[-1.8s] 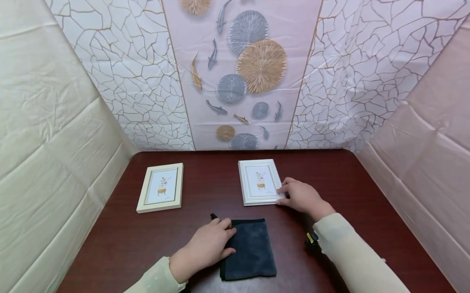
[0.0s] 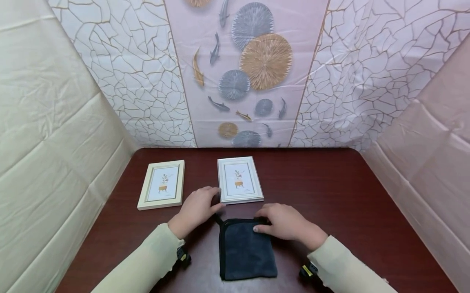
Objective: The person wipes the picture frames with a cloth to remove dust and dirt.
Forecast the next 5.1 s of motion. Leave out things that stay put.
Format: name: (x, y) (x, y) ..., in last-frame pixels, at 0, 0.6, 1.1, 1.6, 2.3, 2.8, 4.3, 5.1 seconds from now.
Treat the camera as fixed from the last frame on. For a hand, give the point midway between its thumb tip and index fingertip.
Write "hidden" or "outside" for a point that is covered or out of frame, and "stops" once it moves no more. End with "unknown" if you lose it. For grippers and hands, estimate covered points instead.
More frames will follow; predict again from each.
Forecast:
dark gray folded cloth: (248, 248) (249, 248) (268, 228) (279, 223) (271, 213) (272, 213) (265, 195) (262, 185)
right hand: (259, 222) (263, 228) (279, 209) (275, 199) (265, 196) (260, 198) (256, 181) (254, 174)

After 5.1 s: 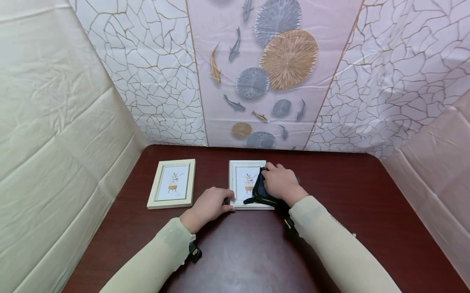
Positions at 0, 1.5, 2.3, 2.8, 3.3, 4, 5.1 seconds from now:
dark gray folded cloth: (277, 190) (274, 183) (274, 182) (266, 178) (257, 176) (255, 176) (267, 182)
right hand: (267, 177) (265, 170) (263, 169) (255, 169) (247, 169) (244, 169) (257, 171)

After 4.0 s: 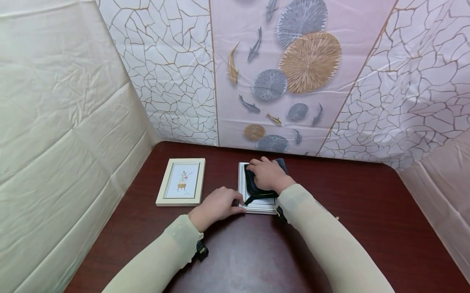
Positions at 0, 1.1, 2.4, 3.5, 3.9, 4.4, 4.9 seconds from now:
dark gray folded cloth: (266, 179) (278, 186) (285, 195) (285, 209) (284, 215) (282, 223) (279, 228)
right hand: (255, 172) (268, 174) (277, 180) (277, 192) (278, 197) (278, 204) (276, 210)

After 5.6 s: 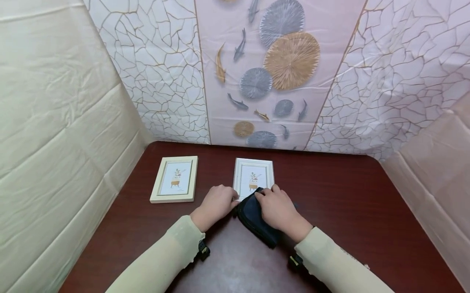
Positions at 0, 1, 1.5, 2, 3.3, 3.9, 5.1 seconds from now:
dark gray folded cloth: (267, 216) (266, 212) (267, 206) (266, 201) (265, 187) (263, 186) (257, 185)
right hand: (262, 197) (263, 193) (263, 188) (263, 184) (262, 172) (258, 175) (250, 175)

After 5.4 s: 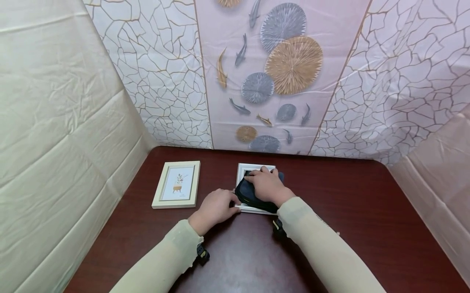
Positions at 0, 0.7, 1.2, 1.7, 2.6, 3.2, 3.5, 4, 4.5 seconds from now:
dark gray folded cloth: (261, 190) (262, 199) (265, 209) (272, 209) (268, 195) (269, 200) (272, 199) (267, 208) (274, 207)
right hand: (253, 181) (252, 193) (255, 200) (265, 195) (260, 184) (262, 188) (266, 186) (260, 196) (268, 192)

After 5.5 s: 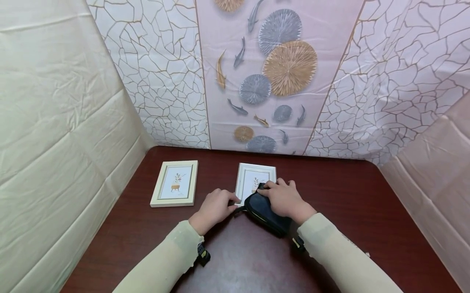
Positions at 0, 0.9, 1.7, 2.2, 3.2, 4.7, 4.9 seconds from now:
dark gray folded cloth: (272, 209) (263, 216) (261, 221) (266, 222) (281, 228) (271, 223) (265, 222)
right hand: (267, 194) (255, 201) (252, 203) (256, 205) (274, 209) (260, 207) (253, 206)

